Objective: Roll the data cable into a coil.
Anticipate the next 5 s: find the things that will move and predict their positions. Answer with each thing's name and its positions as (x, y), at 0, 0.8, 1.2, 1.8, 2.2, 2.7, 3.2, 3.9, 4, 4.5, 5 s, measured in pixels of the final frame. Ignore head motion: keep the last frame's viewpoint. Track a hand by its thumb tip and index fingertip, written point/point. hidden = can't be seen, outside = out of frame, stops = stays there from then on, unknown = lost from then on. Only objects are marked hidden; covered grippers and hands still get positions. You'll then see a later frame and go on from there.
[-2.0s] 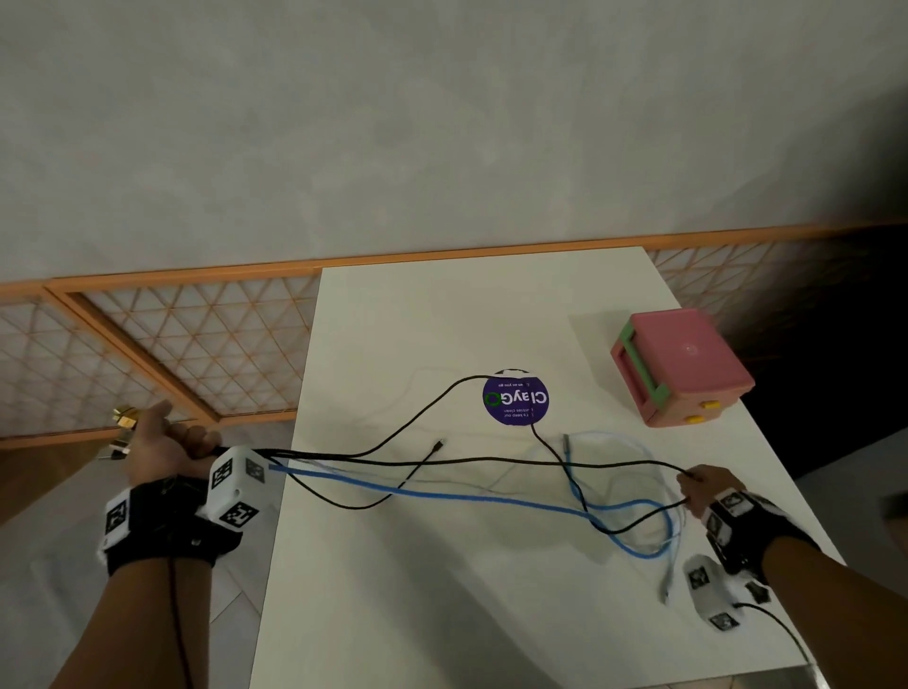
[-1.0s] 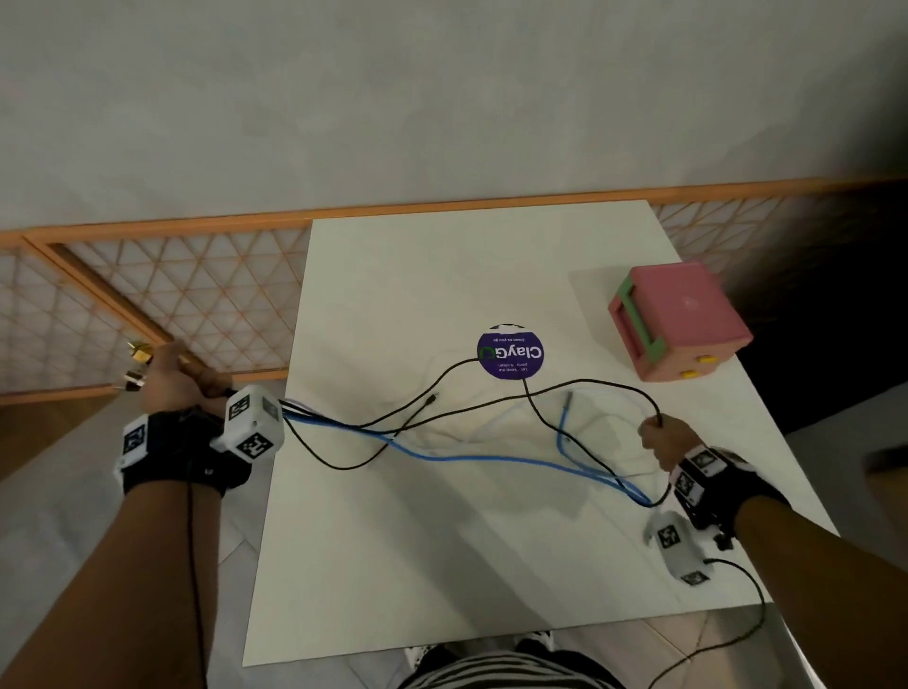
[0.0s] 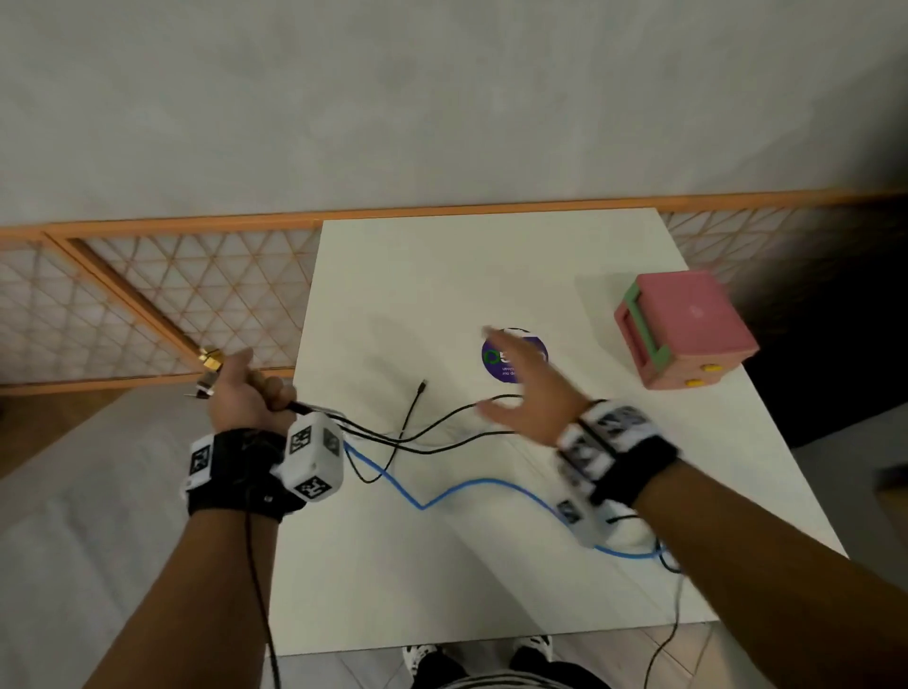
bundle of blue, black and white data cables: (426, 455) (393, 425) (400, 415) (521, 366) (536, 326) (526, 315) (520, 316) (538, 320) (537, 325) (531, 357) (483, 367)
left hand: (258, 353)/(246, 384) (278, 364)/(255, 397) (303, 388)/(306, 398) (479, 379)/(457, 345) (528, 367)/(524, 380) (527, 386)/(517, 385) (522, 338)/(522, 355) (526, 385)/(503, 408) (527, 389)/(503, 423) (500, 390)/(482, 414) (483, 386)/(463, 410)
right hand: (477, 410)/(490, 334) (415, 434)/(441, 454) (439, 418)/(454, 429) (538, 363)/(551, 366) (566, 319)/(598, 334) (563, 303)/(588, 319) (547, 309)/(568, 322) (575, 294)/(597, 309) (575, 301)/(597, 319) (563, 366)/(553, 277) (487, 371)/(519, 379)

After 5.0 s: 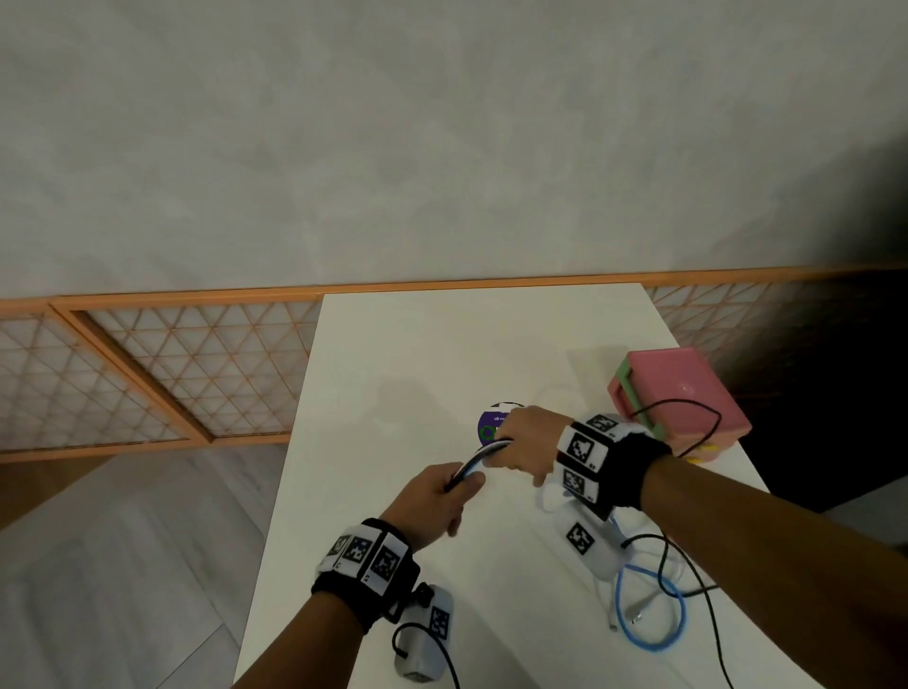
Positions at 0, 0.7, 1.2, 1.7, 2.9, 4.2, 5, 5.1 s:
bundle of blue, black and white data cables: (480, 456) (474, 434) (481, 440) (487, 438) (492, 433) (397, 450) (477, 483) (478, 483)
left hand: (480, 475)/(460, 501) (512, 482)/(492, 428) (498, 469)/(481, 457) (507, 466)/(503, 445) (518, 459)/(515, 478) (413, 428)/(413, 447) (506, 515)/(476, 530) (497, 511)/(471, 530)
right hand: (484, 459)/(517, 469) (479, 379)/(475, 405) (486, 391)/(462, 423) (488, 380)/(468, 419) (510, 375)/(502, 416) (493, 513)/(525, 520) (465, 469)/(488, 468) (469, 474)/(487, 464)

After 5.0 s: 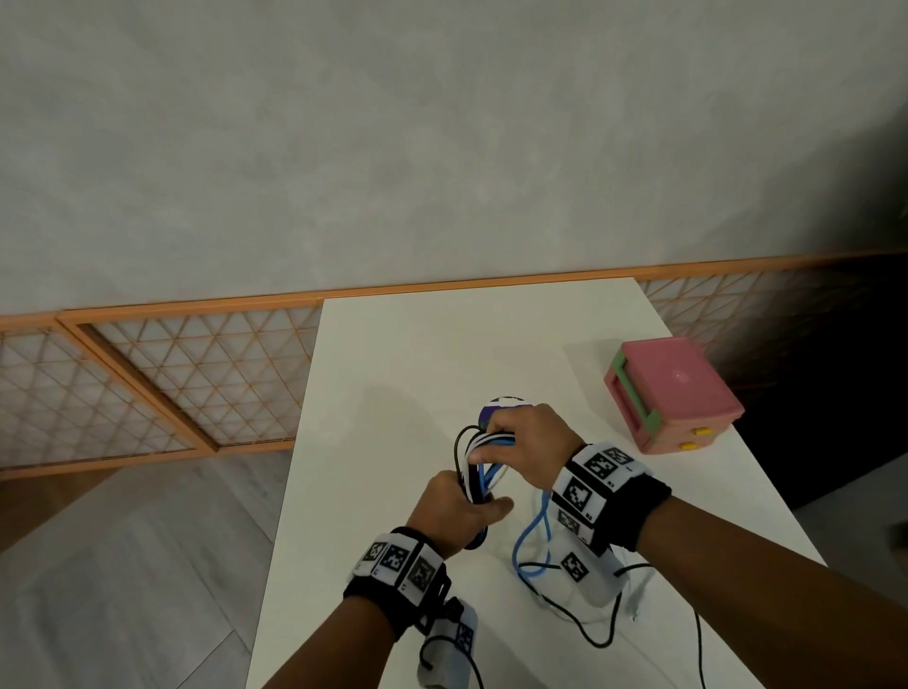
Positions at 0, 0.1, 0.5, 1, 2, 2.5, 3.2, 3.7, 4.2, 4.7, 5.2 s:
bundle of blue, black and white data cables: (478, 469) (478, 469) (476, 468) (472, 465) (476, 460) (480, 434) (494, 424) (504, 426) (458, 405) (434, 400) (426, 412)
left hand: (507, 500)/(479, 514) (498, 496)/(474, 514) (485, 499)/(461, 511) (491, 495)/(469, 498) (496, 479)/(467, 496) (503, 468)/(493, 470) (527, 446)/(525, 464) (536, 442)/(528, 461) (487, 408)/(490, 429) (461, 399)/(470, 415) (443, 414)/(438, 454)
right hand: (465, 454)/(488, 453) (470, 459)/(487, 449) (486, 462)/(486, 435) (479, 460)/(489, 430) (486, 439)/(486, 444) (479, 420)/(463, 412) (494, 398)/(470, 388) (497, 437)/(475, 399) (464, 504)/(463, 463) (492, 511)/(497, 518) (513, 503)/(533, 508)

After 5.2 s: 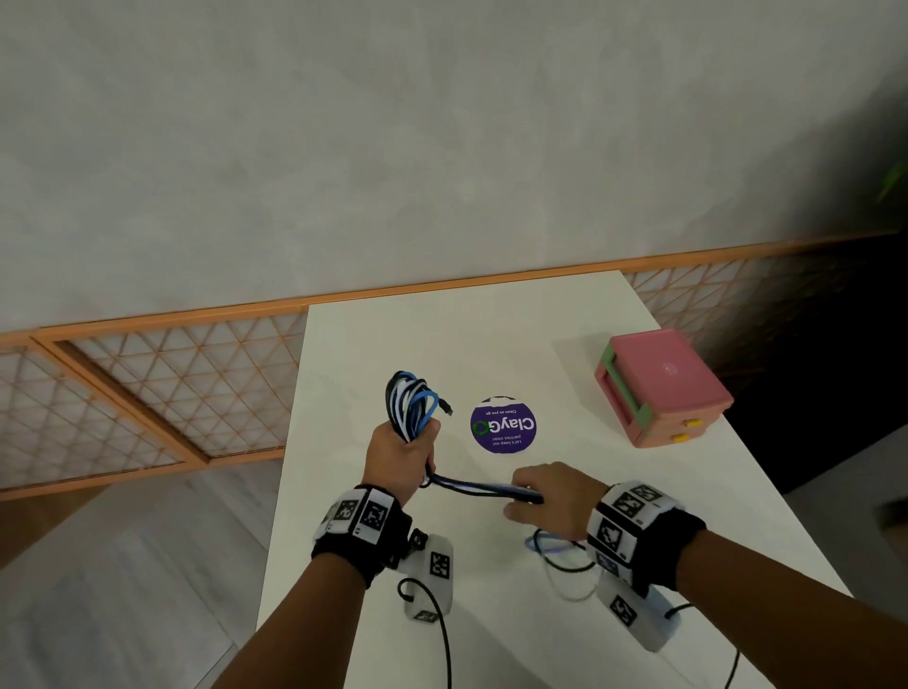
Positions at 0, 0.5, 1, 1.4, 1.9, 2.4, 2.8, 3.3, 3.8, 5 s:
bundle of blue, black and white data cables: (414, 419) (463, 458) (474, 459) (484, 451) (492, 432) (486, 446) (478, 437) (466, 429) (440, 427) (435, 426)
left hand: (432, 420)/(429, 461) (500, 488)/(467, 476) (512, 499)/(497, 481) (501, 486)/(485, 494) (523, 469)/(526, 438) (527, 496)/(531, 461) (516, 471)/(523, 459) (519, 460)/(521, 438) (483, 430)/(489, 430) (483, 430)/(476, 427)
right hand: (506, 507)/(527, 512) (495, 454)/(493, 451) (498, 461)/(487, 454) (500, 445)/(485, 413) (509, 431)/(488, 419) (501, 440)/(479, 423) (487, 434)/(474, 421) (481, 464)/(472, 397) (472, 494)/(493, 381) (471, 475)/(468, 434)

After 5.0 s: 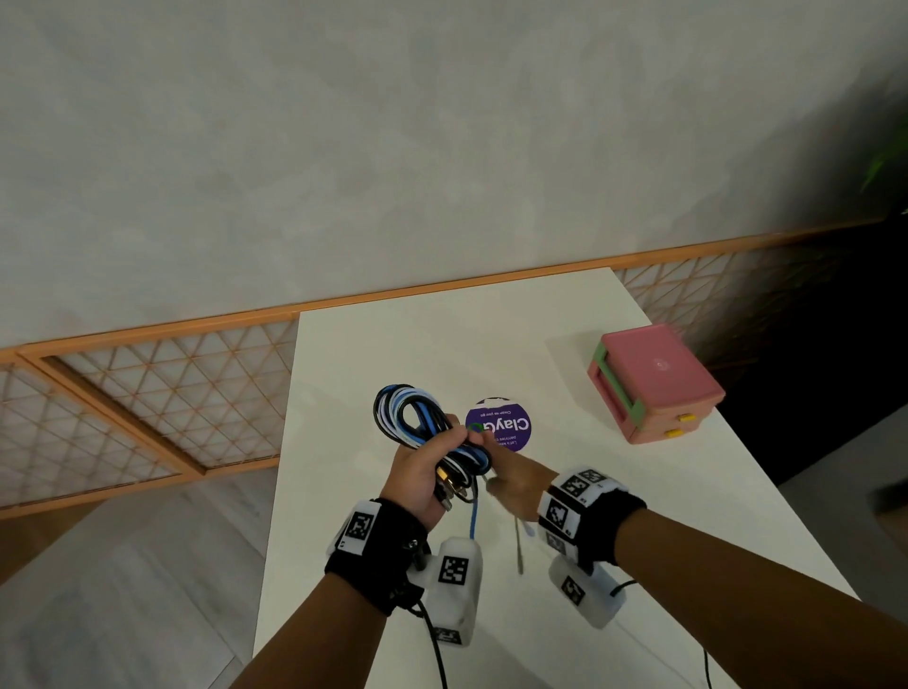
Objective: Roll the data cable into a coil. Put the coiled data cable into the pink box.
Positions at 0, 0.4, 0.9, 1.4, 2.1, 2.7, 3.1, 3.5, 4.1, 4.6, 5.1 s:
bundle of blue, black and white data cables: (427, 432) (424, 426) (393, 429) (472, 448) (455, 451) (409, 431) (419, 435) (449, 441) (470, 444) (454, 439) (552, 368)
left hand: (475, 434)/(467, 431) (459, 416)/(463, 424) (425, 419)/(425, 420) (486, 480)/(481, 480) (485, 467)/(483, 478) (435, 412)/(450, 422) (451, 431)/(450, 435) (478, 440)/(478, 443) (512, 482)/(508, 463) (481, 464)/(481, 474) (562, 396)/(551, 402)
right hand: (465, 479)/(462, 437) (450, 488)/(451, 480) (489, 501)/(509, 517) (488, 460)/(494, 471) (495, 424)/(493, 397) (490, 502)/(487, 511) (504, 465)/(496, 456) (494, 461)/(485, 446) (492, 462)/(507, 447) (572, 476)/(567, 472) (677, 456)/(671, 457)

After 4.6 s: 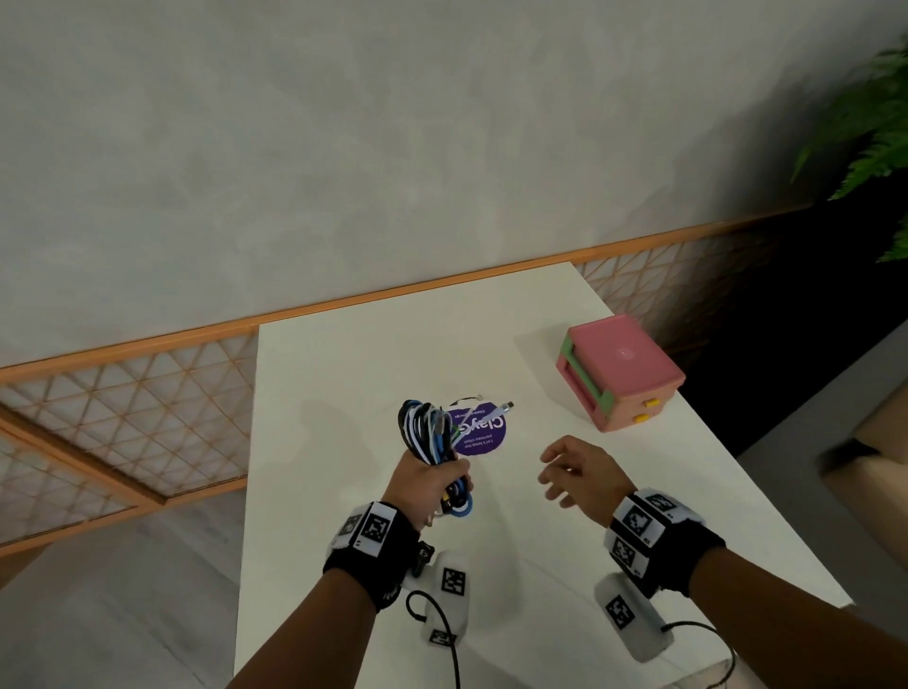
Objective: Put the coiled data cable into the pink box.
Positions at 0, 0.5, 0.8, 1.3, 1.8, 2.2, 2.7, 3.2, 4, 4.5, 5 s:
bundle of blue, black and white data cables: (433, 445) (524, 366) (628, 342) (634, 367) (631, 365) (636, 364) (646, 370) (642, 372) (695, 394) (699, 409) (703, 425)
pink box drawer with yellow knob: (636, 418) (636, 418) (636, 418) (640, 420) (661, 448) (667, 444) (675, 443) (687, 445) (755, 375) stops
left hand: (461, 468)/(462, 478) (536, 392)/(525, 399) (637, 359)/(622, 361) (636, 386)/(616, 385) (632, 386)/(617, 387) (644, 388)/(624, 388) (668, 395)/(628, 390) (656, 395)/(625, 389) (695, 427)/(701, 428) (708, 436)/(702, 427) (735, 505)/(698, 458)
right hand: (551, 471)/(547, 467) (648, 441)/(642, 442) (652, 422)/(645, 430) (642, 420)/(640, 426) (702, 496)/(696, 501) (681, 463)/(681, 483) (680, 472)/(682, 494) (690, 483)/(687, 505) (705, 394)/(678, 396) (685, 407)/(682, 412) (684, 426)/(690, 426)

